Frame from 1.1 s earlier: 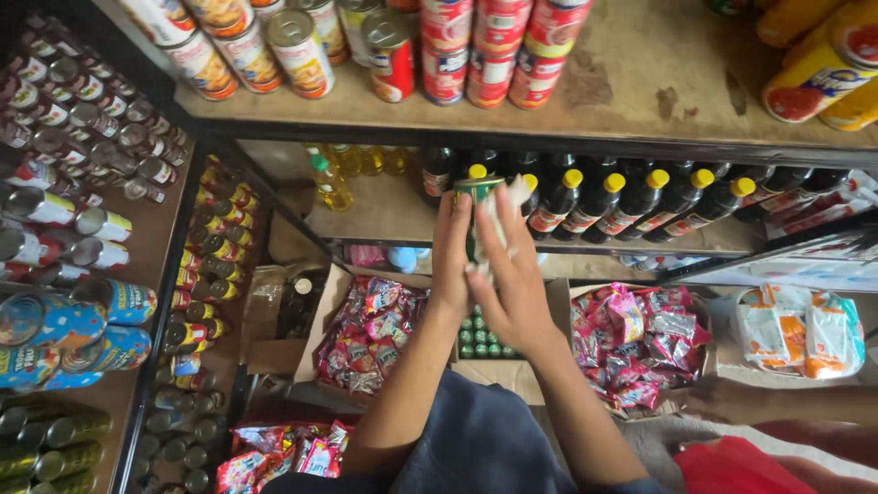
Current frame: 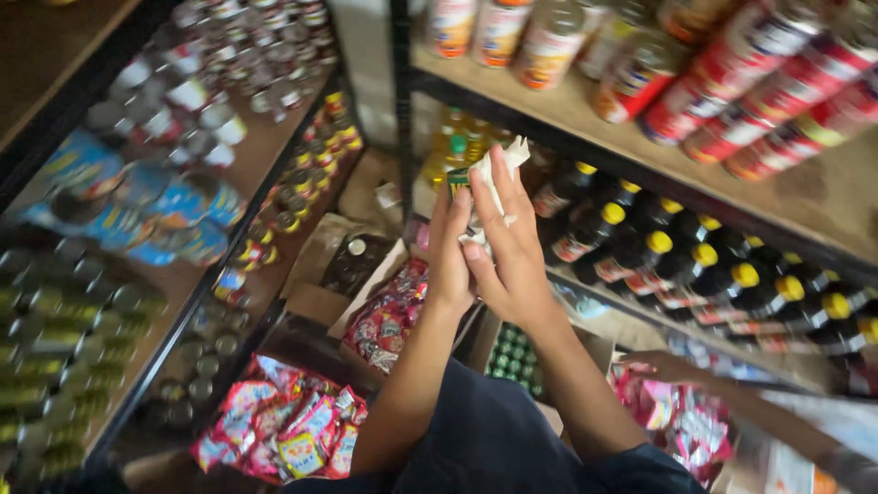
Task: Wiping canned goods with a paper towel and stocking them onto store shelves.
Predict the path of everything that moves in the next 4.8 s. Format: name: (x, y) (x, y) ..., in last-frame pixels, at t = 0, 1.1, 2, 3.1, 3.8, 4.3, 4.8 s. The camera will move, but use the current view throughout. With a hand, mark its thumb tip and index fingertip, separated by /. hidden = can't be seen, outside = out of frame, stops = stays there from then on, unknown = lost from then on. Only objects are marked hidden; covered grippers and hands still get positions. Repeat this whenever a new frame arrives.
green Mega sardine can: (464, 196) (295, 274) (339, 236) (634, 246) (735, 316) (820, 367) outside
white paper towel: (494, 185) (315, 289) (361, 231) (683, 245) (793, 324) outside outside
left hand: (471, 184)/(467, 160) (285, 274)/(289, 249) (351, 262)/(326, 220) (623, 237)/(614, 219) (740, 311)/(728, 295) (825, 350)/(795, 318) outside
right hand: (465, 250)/(472, 177) (328, 360)/(287, 293) (351, 309)/(334, 235) (631, 288)/(680, 226) (751, 364)/(785, 308) (833, 408)/(869, 352) outside

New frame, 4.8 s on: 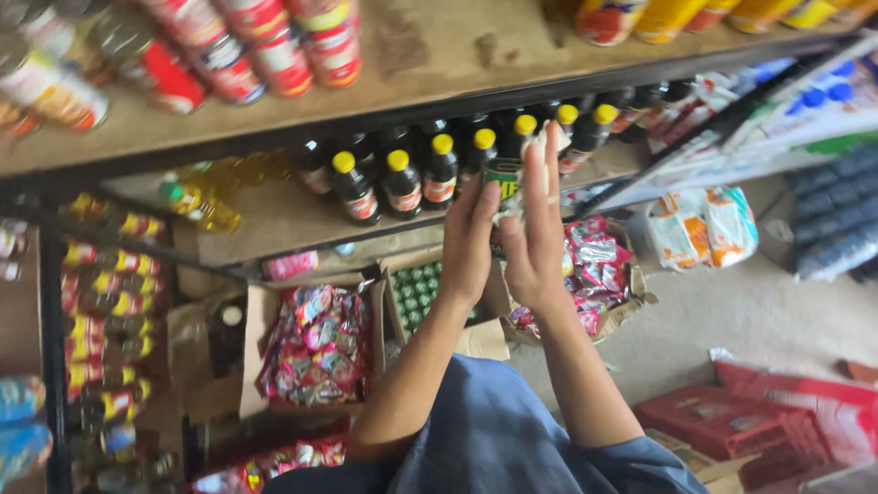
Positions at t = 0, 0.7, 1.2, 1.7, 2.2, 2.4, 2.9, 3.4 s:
green Mega sardine can: (505, 195) (546, 189) (546, 197) (540, 193) (516, 187) (471, 175) (473, 182) (469, 172)
white paper towel: (532, 178) (571, 219) (574, 214) (583, 197) (558, 169) (500, 202) (502, 204) (497, 175)
left hand: (497, 182)/(503, 160) (565, 182)/(538, 153) (555, 181)/(550, 152) (531, 184)/(537, 163) (518, 176)/(512, 154) (465, 159)/(468, 140) (446, 170)/(467, 155) (459, 161)/(466, 155)
right hand: (499, 218)/(526, 147) (534, 263)/(566, 202) (538, 258)/(578, 197) (531, 261)/(540, 199) (511, 222)/(540, 148) (472, 256)/(490, 190) (466, 264)/(467, 204) (461, 241)/(467, 173)

